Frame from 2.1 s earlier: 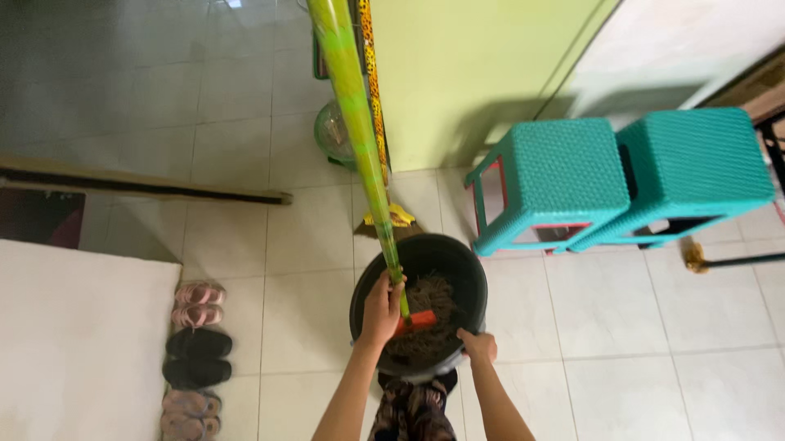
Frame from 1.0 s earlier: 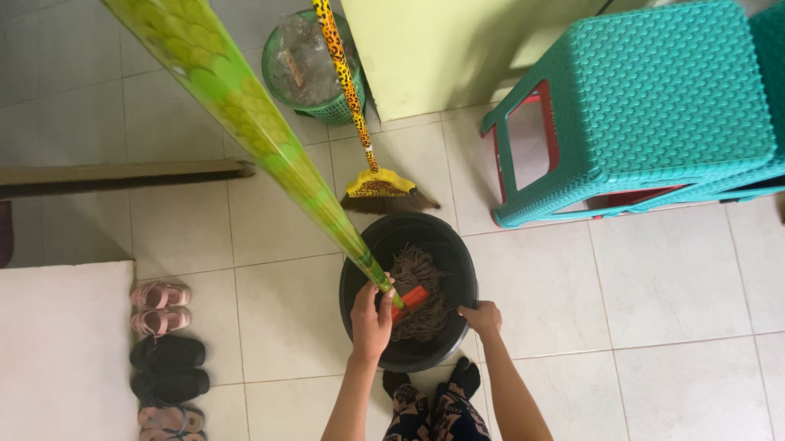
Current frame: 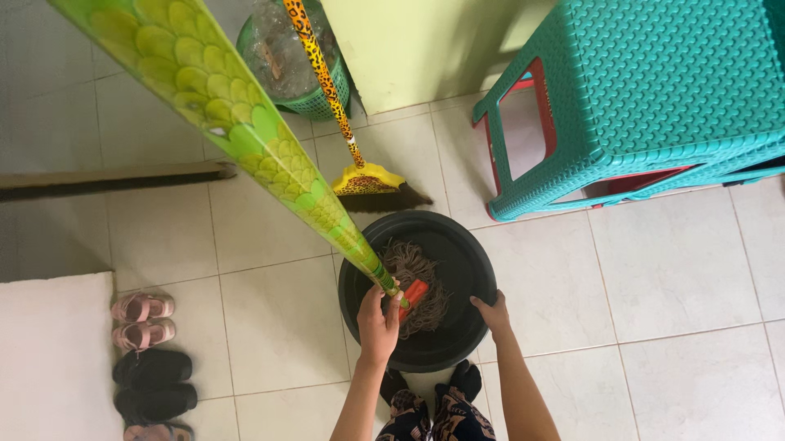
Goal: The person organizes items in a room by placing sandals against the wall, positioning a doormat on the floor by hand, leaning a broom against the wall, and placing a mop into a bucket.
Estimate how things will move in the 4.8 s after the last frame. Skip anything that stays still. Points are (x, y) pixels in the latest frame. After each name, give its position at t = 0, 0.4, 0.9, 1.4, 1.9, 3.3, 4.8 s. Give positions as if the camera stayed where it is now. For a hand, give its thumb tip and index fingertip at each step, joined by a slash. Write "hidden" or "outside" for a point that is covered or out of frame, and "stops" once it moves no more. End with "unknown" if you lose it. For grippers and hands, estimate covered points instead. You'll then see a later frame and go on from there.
black plastic bucket: (417, 290) (416, 259) stops
green-handled string mop: (365, 257) (373, 251) (405, 240) (440, 240) (392, 270) (341, 169) outside
yellow leopard-print broom: (321, 71) (321, 71) (321, 71) (321, 71) (321, 71) (321, 71) outside
left hand: (399, 292)/(394, 283) (404, 294)/(396, 281) (409, 298)/(404, 279) (424, 313)/(415, 270) (387, 347)/(369, 275) (295, 192)/(308, 116) outside
right hand: (470, 294)/(500, 286) (450, 284)/(471, 265) (415, 278)/(411, 249) (427, 269)/(432, 211) (335, 273)/(334, 204) (271, 52)/(314, 44) outside

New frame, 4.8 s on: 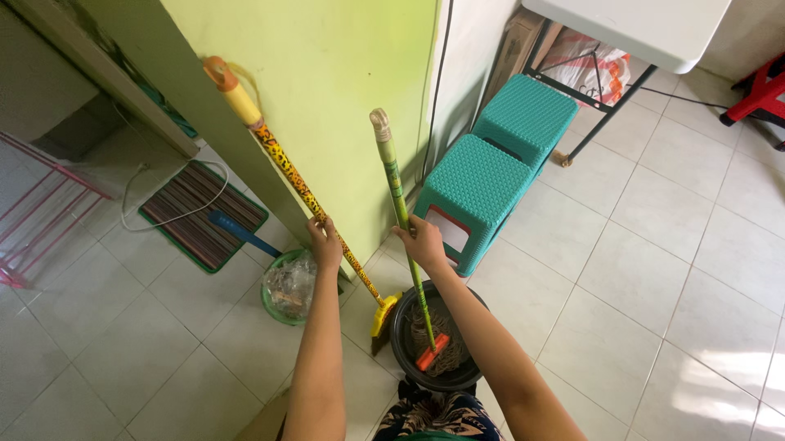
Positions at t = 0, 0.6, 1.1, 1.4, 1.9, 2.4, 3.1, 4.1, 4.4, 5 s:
green-handled string mop: (411, 260) (389, 238) (377, 233) (374, 233) (378, 228) (377, 236) stops
yellow leopard-print broom: (330, 230) (324, 216) (325, 212) (326, 214) stops
left hand: (329, 219)/(320, 216) (327, 217)/(319, 206) (330, 212)/(319, 201) (331, 219)/(322, 206) (336, 224)/(313, 216) (351, 236)/(328, 233) (398, 245)/(388, 246) (513, 277)/(506, 272) (549, 291)/(542, 284) (599, 322)/(594, 314)
right hand: (394, 229)/(403, 226) (368, 207)/(379, 204) (358, 203)/(364, 195) (355, 203)/(359, 192) (360, 210)/(370, 182) (377, 213)/(388, 187) (427, 226)/(440, 201) (557, 285)/(571, 267) (597, 305)/(612, 289) (649, 347)/(666, 340)

